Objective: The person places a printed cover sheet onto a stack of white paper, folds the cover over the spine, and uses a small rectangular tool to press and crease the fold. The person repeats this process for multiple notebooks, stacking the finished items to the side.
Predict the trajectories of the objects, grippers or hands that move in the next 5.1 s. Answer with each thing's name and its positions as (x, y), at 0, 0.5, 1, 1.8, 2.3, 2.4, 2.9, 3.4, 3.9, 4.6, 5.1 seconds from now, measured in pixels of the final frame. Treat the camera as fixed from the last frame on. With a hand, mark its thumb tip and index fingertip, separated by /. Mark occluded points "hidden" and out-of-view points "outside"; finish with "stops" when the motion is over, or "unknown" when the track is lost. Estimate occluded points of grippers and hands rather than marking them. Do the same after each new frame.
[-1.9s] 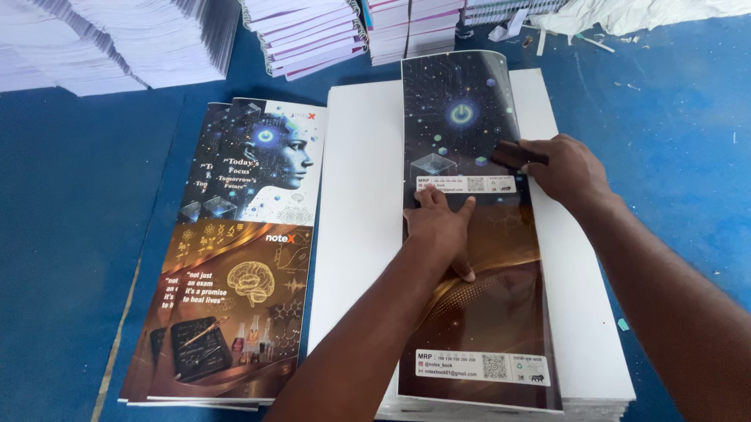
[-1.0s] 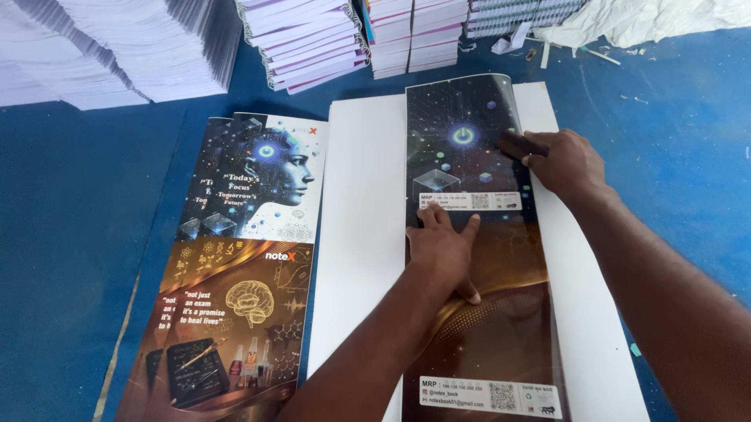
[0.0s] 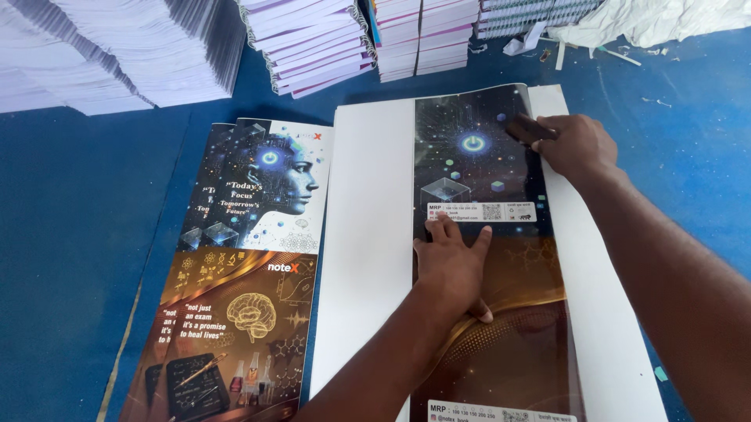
dark brown flat creasing tool: (540, 134) (537, 124) (537, 117) (536, 108) (529, 129) (529, 131) (535, 150) (536, 167) (536, 179) (540, 194) (541, 204)
right hand: (535, 147)/(539, 121) (534, 136)/(538, 110) (531, 129)/(540, 104) (531, 116)/(541, 94) (530, 137)/(525, 112) (530, 140)/(526, 114) (534, 160)/(529, 136) (536, 176)/(525, 151) (537, 188)/(525, 162) (539, 202)/(526, 176) (540, 214)/(526, 187)

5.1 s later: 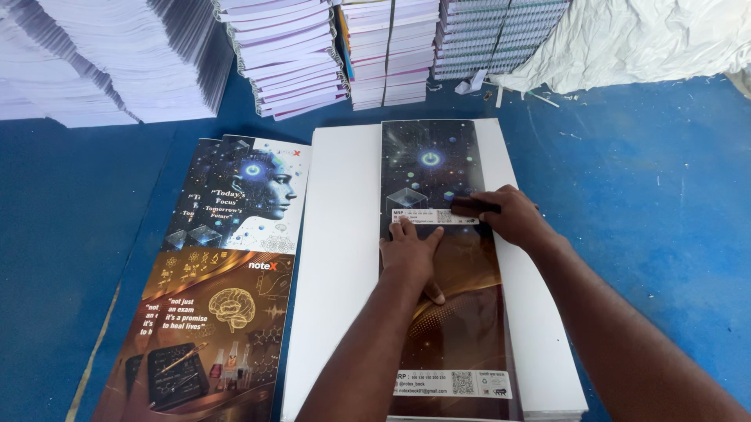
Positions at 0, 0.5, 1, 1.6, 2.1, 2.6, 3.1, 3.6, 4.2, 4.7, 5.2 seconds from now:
dark brown flat creasing tool: (486, 209) (489, 224) (491, 235) (492, 257) (495, 270) (494, 287) (495, 305) (495, 319) (499, 344) (503, 367) (512, 388)
right hand: (485, 217)/(474, 195) (487, 231)/(475, 209) (488, 242)/(475, 223) (487, 263)/(475, 239) (491, 277)/(477, 254) (493, 293)/(476, 272) (492, 310)/(475, 290) (494, 326)/(472, 309) (496, 355)/(471, 342) (499, 373)/(475, 367) (496, 388)/(484, 397)

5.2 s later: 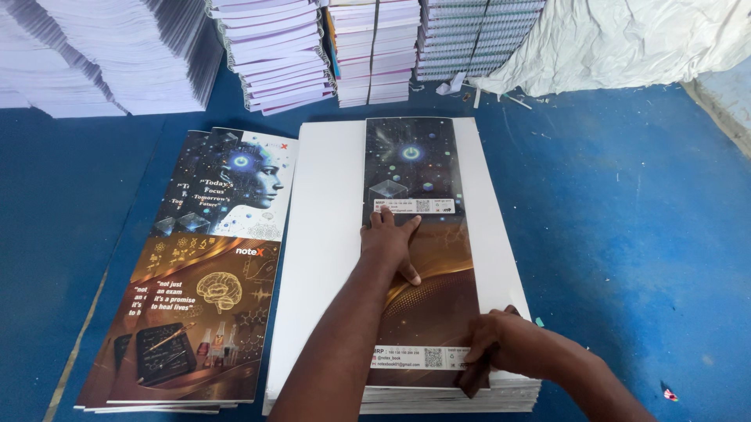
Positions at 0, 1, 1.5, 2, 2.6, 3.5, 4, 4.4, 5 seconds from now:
dark brown flat creasing tool: (485, 356) (534, 298) (545, 302) (543, 303) (545, 295) stops
glossy printed notebook cover sheet: (417, 234) (416, 234) (417, 235) (418, 235) (417, 233) (419, 232) (417, 230) (416, 223) (394, 214)
left hand: (416, 288)/(417, 216) (415, 288)/(416, 215) (414, 287)/(415, 216) (416, 288)/(414, 217) (417, 286)/(413, 222) (451, 250)/(425, 243) (485, 265)/(426, 232) (476, 251)/(425, 233) (422, 227)/(400, 220)
right hand: (471, 360)/(460, 368) (527, 290)/(526, 276) (541, 289)/(541, 274) (536, 287)/(544, 274) (472, 271)/(484, 252) (477, 256)/(465, 264) (509, 230)/(464, 246) (487, 241)/(460, 263) (472, 259)/(459, 267)

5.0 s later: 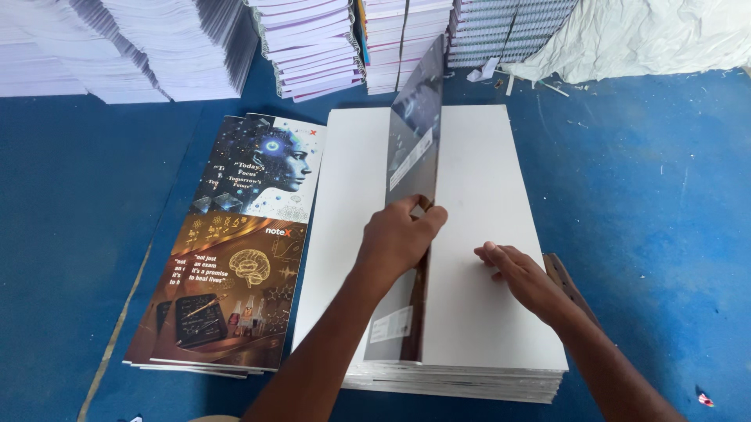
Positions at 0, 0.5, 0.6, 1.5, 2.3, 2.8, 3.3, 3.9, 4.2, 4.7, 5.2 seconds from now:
glossy printed notebook cover sheet: (415, 197) (405, 194) (397, 193) (352, 197) (275, 185) (233, 203) (217, 214) (210, 217) (210, 217) (208, 215) (204, 213)
left hand: (442, 210)/(421, 204) (419, 204)/(408, 229) (412, 202)/(400, 226) (323, 200)/(316, 164) (218, 207)/(224, 176) (174, 231)/(171, 206) (156, 240)/(169, 221) (192, 265)/(165, 235) (190, 267)/(170, 237) (183, 257)/(165, 230) (260, 240)/(242, 221)
right hand: (494, 248)/(481, 257) (493, 249)/(482, 256) (493, 249)/(482, 257) (494, 248)/(483, 256) (488, 252)/(480, 254) (486, 252)/(480, 255) (484, 255)/(479, 255) stops

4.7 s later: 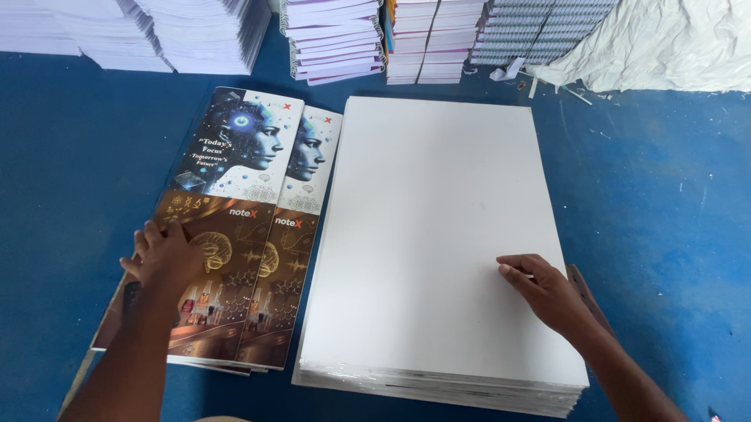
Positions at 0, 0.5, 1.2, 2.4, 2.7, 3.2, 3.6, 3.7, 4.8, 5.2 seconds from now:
left hand: (188, 248)/(170, 218) (274, 236)/(255, 215) (355, 272)/(341, 241) (365, 275)/(332, 240) (365, 275)/(332, 240) (363, 274)/(329, 240) (356, 267)/(324, 242) (352, 265)/(324, 244) (336, 262)/(326, 247) (340, 265)/(332, 242)
right hand: (507, 270)/(500, 266) (505, 270)/(499, 266) (500, 279)/(500, 268) (523, 287)/(564, 283) (533, 281)/(577, 266) (565, 273)/(579, 257) (569, 275)/(579, 261) (568, 275)/(575, 262) (565, 273)/(565, 265) (567, 272)/(565, 270)

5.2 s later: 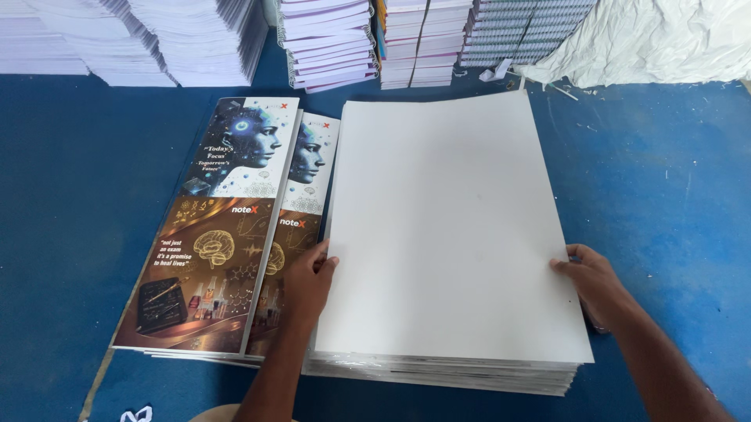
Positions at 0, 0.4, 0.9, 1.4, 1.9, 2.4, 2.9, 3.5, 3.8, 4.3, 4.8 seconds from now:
glossy printed cover sheet with white reverse: (440, 215) (447, 212) (466, 213) (483, 215) (501, 218) (500, 222) (497, 223) (501, 222) (493, 222) (469, 213) (453, 213)
left hand: (336, 260)/(327, 239) (342, 257)/(333, 238) (357, 258)/(348, 239) (370, 259)/(360, 240) (389, 261)/(377, 242) (391, 261)/(381, 243) (393, 263)/(384, 246) (395, 263)/(383, 246) (396, 265)/(383, 248) (394, 257)/(386, 245) (389, 239)/(391, 255)
right hand: (553, 258)/(553, 257) (559, 255)/(562, 251) (591, 245)/(590, 246) (615, 232)/(619, 228) (617, 214)/(608, 221) (575, 212)/(577, 216) (552, 211)/(540, 211) (483, 247)/(483, 213) (463, 250)/(477, 199) (429, 260)/(441, 215) (415, 260)/(430, 218)

